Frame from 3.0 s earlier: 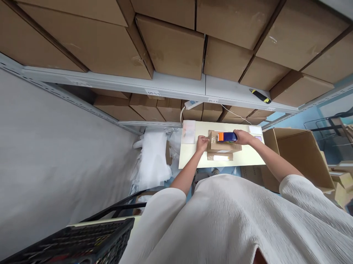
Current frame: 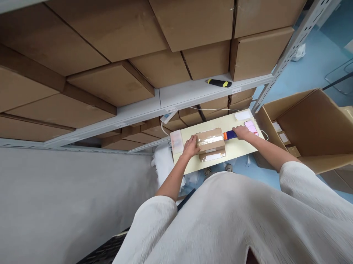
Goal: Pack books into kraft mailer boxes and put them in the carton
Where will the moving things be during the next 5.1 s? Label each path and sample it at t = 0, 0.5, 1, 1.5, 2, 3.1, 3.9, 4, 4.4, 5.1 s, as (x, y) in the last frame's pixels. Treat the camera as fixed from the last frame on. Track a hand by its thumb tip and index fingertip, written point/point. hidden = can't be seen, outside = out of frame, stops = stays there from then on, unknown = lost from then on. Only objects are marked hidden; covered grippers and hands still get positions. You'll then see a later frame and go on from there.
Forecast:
small kraft mailer box: (211, 142) (211, 142) (210, 143) (209, 144) (209, 143) (209, 142) (206, 144) (204, 140) (200, 130) (202, 137)
orange and blue tape dispenser: (231, 134) (229, 134) (229, 133) (236, 135) (239, 128) (237, 133) (240, 134) stops
left hand: (200, 149)/(197, 135) (200, 148)/(198, 134) (200, 148)/(198, 134) (201, 148)/(197, 134) (200, 148)/(198, 135) (200, 148)/(197, 135) (196, 138)/(194, 132) (194, 135)/(192, 129) (193, 139)/(192, 134) (196, 141)/(187, 133)
right hand: (237, 139)/(233, 132) (231, 139)/(230, 131) (230, 141)/(230, 133) (232, 140)/(239, 137) (240, 131)/(242, 132) (231, 133)/(233, 130) (216, 134)/(220, 126) (215, 129)/(219, 122) (215, 133)/(218, 130) (215, 133)/(219, 131)

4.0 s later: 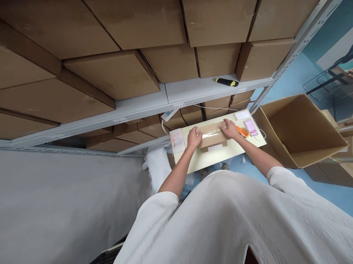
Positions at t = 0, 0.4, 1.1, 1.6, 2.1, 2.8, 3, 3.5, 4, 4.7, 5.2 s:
small kraft mailer box: (212, 136) (207, 126) (209, 134) (207, 130) (207, 135) (209, 137) stops
left hand: (200, 132)/(197, 127) (199, 136)/(197, 132) (201, 138)/(190, 131) (196, 142)/(187, 133) (191, 137)/(191, 131) (204, 149)/(202, 140) (205, 149)/(202, 140) (204, 149)/(202, 139) (176, 143)/(175, 138) (177, 145)/(173, 144) (177, 143)/(171, 142)
right hand: (221, 127)/(223, 120) (221, 130)/(223, 127) (220, 130)/(223, 129) (225, 126)/(225, 128) (224, 126)/(223, 127) (220, 136)/(220, 129) (219, 143)/(215, 125) (216, 142)/(213, 124) (218, 142)/(214, 123) stops

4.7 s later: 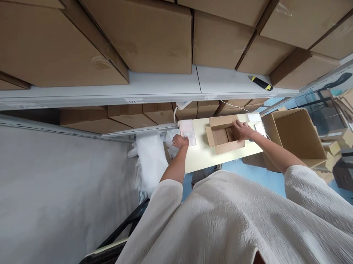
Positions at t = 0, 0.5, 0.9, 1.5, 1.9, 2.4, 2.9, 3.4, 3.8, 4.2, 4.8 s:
pale pink wrapped book: (187, 133) (190, 130) (213, 114) (232, 134) (232, 138) (232, 138) hidden hidden hidden hidden hidden
left hand: (186, 138)/(182, 136) (188, 136)/(183, 134) (203, 122)/(200, 119) (221, 131)/(221, 128) (210, 131)/(207, 125) (225, 150)/(219, 133) (218, 138)/(213, 125) (219, 139)/(219, 129) (220, 142)/(221, 133) (220, 141)/(220, 132) (218, 141)/(217, 133)
right hand: (234, 142)/(232, 123) (235, 143)/(231, 122) (232, 141)/(230, 121) (238, 136)/(237, 120) (246, 123)/(245, 115) (243, 124)/(238, 122) (240, 123)/(239, 116) (237, 128)/(233, 126) (237, 136)/(234, 128) (251, 135)/(249, 135) (250, 136)/(249, 136)

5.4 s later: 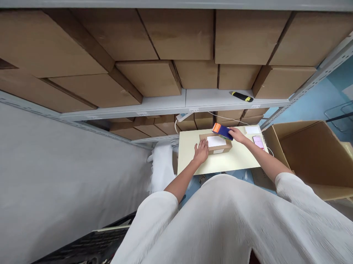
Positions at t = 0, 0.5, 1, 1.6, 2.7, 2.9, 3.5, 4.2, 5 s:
orange and blue tape dispenser: (223, 131) (219, 135) (226, 136) (227, 137) (214, 138) (212, 138) (202, 139) stops
left hand: (207, 148)/(209, 141) (207, 149)/(209, 142) (206, 149)/(209, 142) (218, 133)/(216, 132) (196, 140)/(189, 135) (196, 143)/(190, 138) (199, 145)/(195, 142) (200, 144)/(199, 143) (205, 148)/(203, 138)
right hand: (228, 132)/(228, 133) (221, 141)/(225, 136) (228, 143)/(230, 136) (226, 144)/(230, 137) (225, 142)/(223, 136) (224, 141)/(221, 136) (218, 141)/(217, 136) stops

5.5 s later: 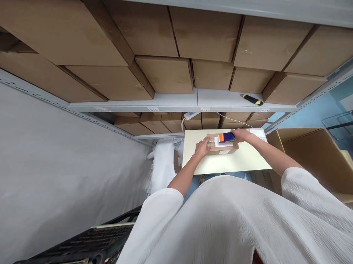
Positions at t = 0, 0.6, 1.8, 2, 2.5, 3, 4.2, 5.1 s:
orange and blue tape dispenser: (227, 136) (250, 138) (250, 136) (250, 136) (227, 102) (225, 99) (225, 96) (225, 96)
left hand: (212, 147)/(210, 138) (211, 147)/(209, 138) (210, 147)/(209, 136) (210, 147)/(209, 137) (211, 147)/(212, 139) (211, 148)/(213, 141) (238, 142)/(240, 142) (254, 140)/(256, 136)
right hand: (235, 142)/(232, 136) (257, 142)/(254, 138) unknown

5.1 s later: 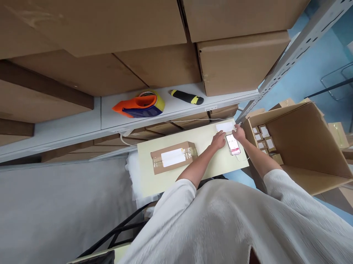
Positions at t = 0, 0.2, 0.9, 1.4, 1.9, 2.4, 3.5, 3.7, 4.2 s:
left hand: (224, 140)/(226, 133) (223, 141)/(225, 135) (225, 130)/(228, 127) (225, 131)/(226, 126) (222, 131)/(222, 127) (222, 130)/(218, 127) (224, 131)/(222, 126) stops
right hand: (233, 130)/(234, 126) (234, 130)/(234, 127) (227, 129)/(229, 125) (224, 128)/(227, 127) (225, 130)/(224, 128) (222, 130)/(221, 127) (224, 129)/(223, 130) stops

